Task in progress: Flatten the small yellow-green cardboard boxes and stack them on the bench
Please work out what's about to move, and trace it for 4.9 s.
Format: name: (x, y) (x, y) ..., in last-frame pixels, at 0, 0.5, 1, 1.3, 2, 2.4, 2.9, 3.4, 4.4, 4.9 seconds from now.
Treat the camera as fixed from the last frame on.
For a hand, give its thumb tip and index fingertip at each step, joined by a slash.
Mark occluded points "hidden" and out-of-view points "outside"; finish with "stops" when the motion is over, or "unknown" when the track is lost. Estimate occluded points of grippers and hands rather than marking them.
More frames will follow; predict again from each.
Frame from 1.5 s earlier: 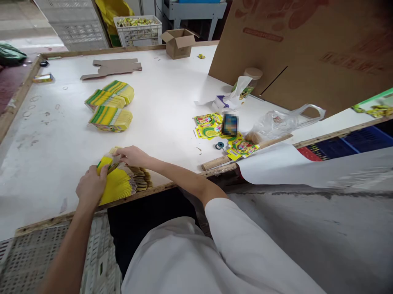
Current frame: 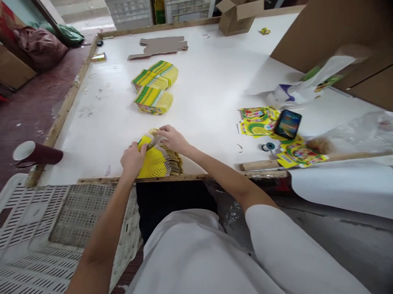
right hand: (161, 140)/(153, 134) (156, 136)/(154, 135) (145, 138)/(146, 139) (150, 135)/(148, 134) (158, 134)/(149, 131) (156, 134)/(154, 135) (154, 134)/(152, 134) (143, 141)/(146, 142) (158, 134)/(153, 132) (154, 134)/(151, 133)

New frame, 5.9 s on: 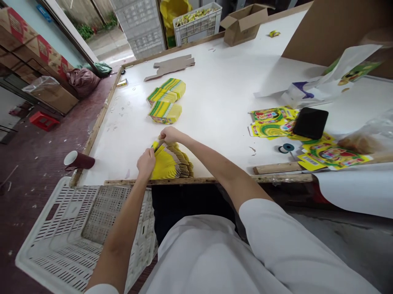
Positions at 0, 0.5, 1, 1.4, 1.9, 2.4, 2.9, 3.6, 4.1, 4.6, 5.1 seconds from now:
left hand: (152, 149)/(153, 153) (153, 148)/(155, 154) (153, 149)/(154, 151) (153, 150)/(154, 148) (154, 150)/(156, 153) (134, 156)/(146, 149) (152, 175)/(150, 154) (156, 154)/(158, 160) (148, 154)/(150, 157) (132, 181)/(133, 179) (127, 193)/(127, 189)
right hand: (164, 142)/(161, 141) (169, 141)/(167, 140) (161, 141)/(162, 140) (152, 149)/(157, 148) (165, 145)/(165, 146) (175, 147)/(175, 142) (182, 169)/(179, 149) (178, 152)/(180, 148) (180, 141)/(185, 134) (176, 162)/(172, 152) (170, 166)/(173, 148)

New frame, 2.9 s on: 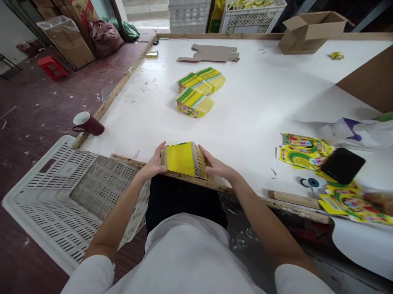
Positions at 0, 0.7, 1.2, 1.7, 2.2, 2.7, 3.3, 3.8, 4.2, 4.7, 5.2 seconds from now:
small yellow-green cardboard box: hidden hidden hidden (181, 152) (172, 154) (158, 163) (146, 173) (135, 182) (137, 181) (149, 175) (149, 196)
left hand: (168, 164)/(166, 140) (175, 143)/(172, 149) (167, 139)/(165, 143) (143, 162)/(143, 159) (134, 172)/(134, 168) (139, 208)/(139, 211) (146, 201)/(136, 191) (137, 172)/(155, 160) (130, 172)/(153, 166) (153, 170)/(158, 168) (136, 212)/(149, 164)
right hand: (201, 167)/(197, 144) (198, 147)/(199, 143) (208, 137)/(211, 131) (195, 157)/(193, 146) (191, 161)/(201, 143) (179, 169)/(187, 150) (172, 178)/(177, 161) (163, 187)/(165, 175) (158, 197)/(155, 185) (171, 176)/(170, 176) (180, 188)/(166, 189)

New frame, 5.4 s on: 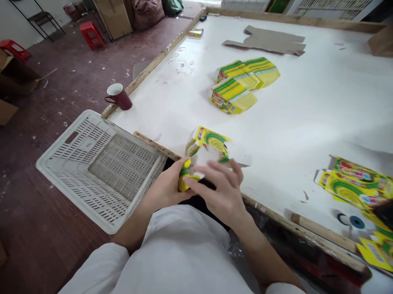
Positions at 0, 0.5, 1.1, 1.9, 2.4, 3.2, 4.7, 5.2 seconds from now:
small yellow-green cardboard box: (192, 173) (191, 179) (189, 168) (125, 158) (120, 171) stops
small yellow-green cardboard box: hidden hidden hidden (211, 140) (179, 161) (189, 167) (192, 169) (193, 171)
left hand: (193, 195)/(190, 158) (191, 188)/(195, 169) (189, 176)/(186, 159) (142, 158)/(126, 145) (181, 155)/(188, 152) (166, 160)/(180, 148) (192, 178)/(192, 159) (193, 179)/(193, 160)
right hand: (198, 184)/(193, 176) (195, 180)/(185, 160) (195, 177)/(188, 162) (223, 156)/(229, 142) (191, 181)/(193, 170) (205, 173)/(200, 171) (200, 181)/(191, 171) (200, 179)/(197, 165)

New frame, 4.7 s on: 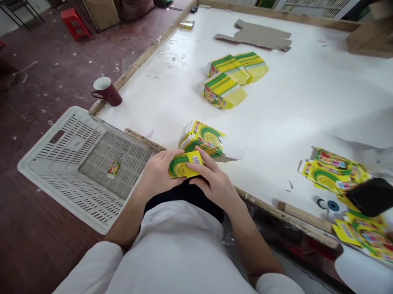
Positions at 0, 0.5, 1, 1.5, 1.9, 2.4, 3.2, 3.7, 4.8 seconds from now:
small yellow-green cardboard box: (185, 165) (186, 167) (121, 161) stops
small yellow-green cardboard box: hidden hidden (210, 135) (167, 157) (183, 157) (190, 164) (192, 169) (188, 154) (171, 161)
left hand: (185, 173)/(184, 155) (186, 174)/(185, 156) (180, 172)/(175, 157) (150, 155)/(174, 150) (172, 152)/(179, 154) (194, 180)/(190, 152) (188, 178)/(195, 161) (190, 165)/(172, 141) (139, 149)/(150, 142)
right hand: (192, 177)/(184, 166) (192, 174)/(189, 161) (214, 153)/(221, 140) (180, 180)/(178, 164) (199, 168)/(192, 165) (198, 173)/(212, 150) (196, 165)/(189, 144) (203, 161)/(204, 143) (176, 172)/(179, 154)

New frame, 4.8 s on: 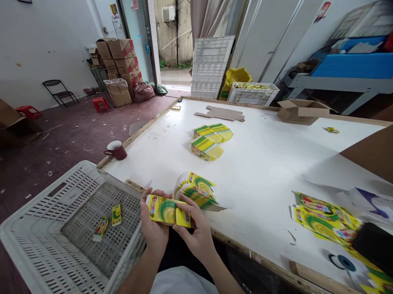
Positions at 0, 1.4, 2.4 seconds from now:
small yellow-green cardboard box: (169, 212) (113, 210) hidden
small yellow-green cardboard box: hidden (198, 184) (216, 192)
left hand: (143, 200)/(152, 193) (124, 198)/(103, 194) (106, 169)/(103, 167)
right hand: (174, 223)/(176, 205) (206, 194)/(207, 186) (217, 208)/(229, 195)

